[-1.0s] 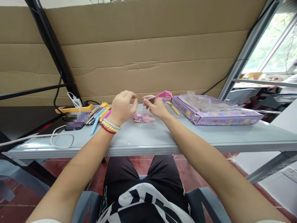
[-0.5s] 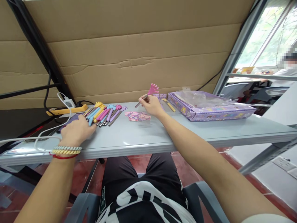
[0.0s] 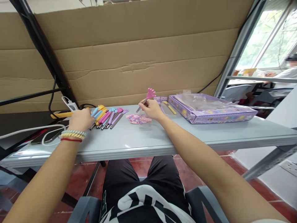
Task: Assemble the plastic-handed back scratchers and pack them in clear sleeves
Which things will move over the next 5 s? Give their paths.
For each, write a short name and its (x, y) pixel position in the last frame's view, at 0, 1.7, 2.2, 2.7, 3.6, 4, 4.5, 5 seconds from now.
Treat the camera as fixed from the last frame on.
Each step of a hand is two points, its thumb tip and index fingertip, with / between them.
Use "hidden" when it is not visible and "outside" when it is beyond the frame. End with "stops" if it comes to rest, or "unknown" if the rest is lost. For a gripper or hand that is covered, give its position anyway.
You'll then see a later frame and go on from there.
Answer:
pink-clawed metal back scratcher: (147, 99) (147, 97) (146, 98) (154, 93) (159, 92) (161, 92) (160, 93) (152, 90)
pink handle grip: (105, 117) (105, 117) (101, 121) (135, 109) (135, 111) (136, 111) (135, 110) (137, 106)
left hand: (92, 118)/(89, 117) (108, 117)/(105, 116) (109, 118)/(105, 118) (133, 114)/(132, 115) (142, 104)/(137, 112) (142, 108)/(142, 111) (142, 109)/(141, 111) (144, 105)/(142, 109)
right hand: (139, 104)/(139, 107) (139, 103)/(141, 108) (138, 104)/(141, 108) (142, 98)/(143, 103) (150, 92)/(151, 98) (154, 88)/(153, 96) (151, 87)/(151, 97) (139, 93)/(140, 102)

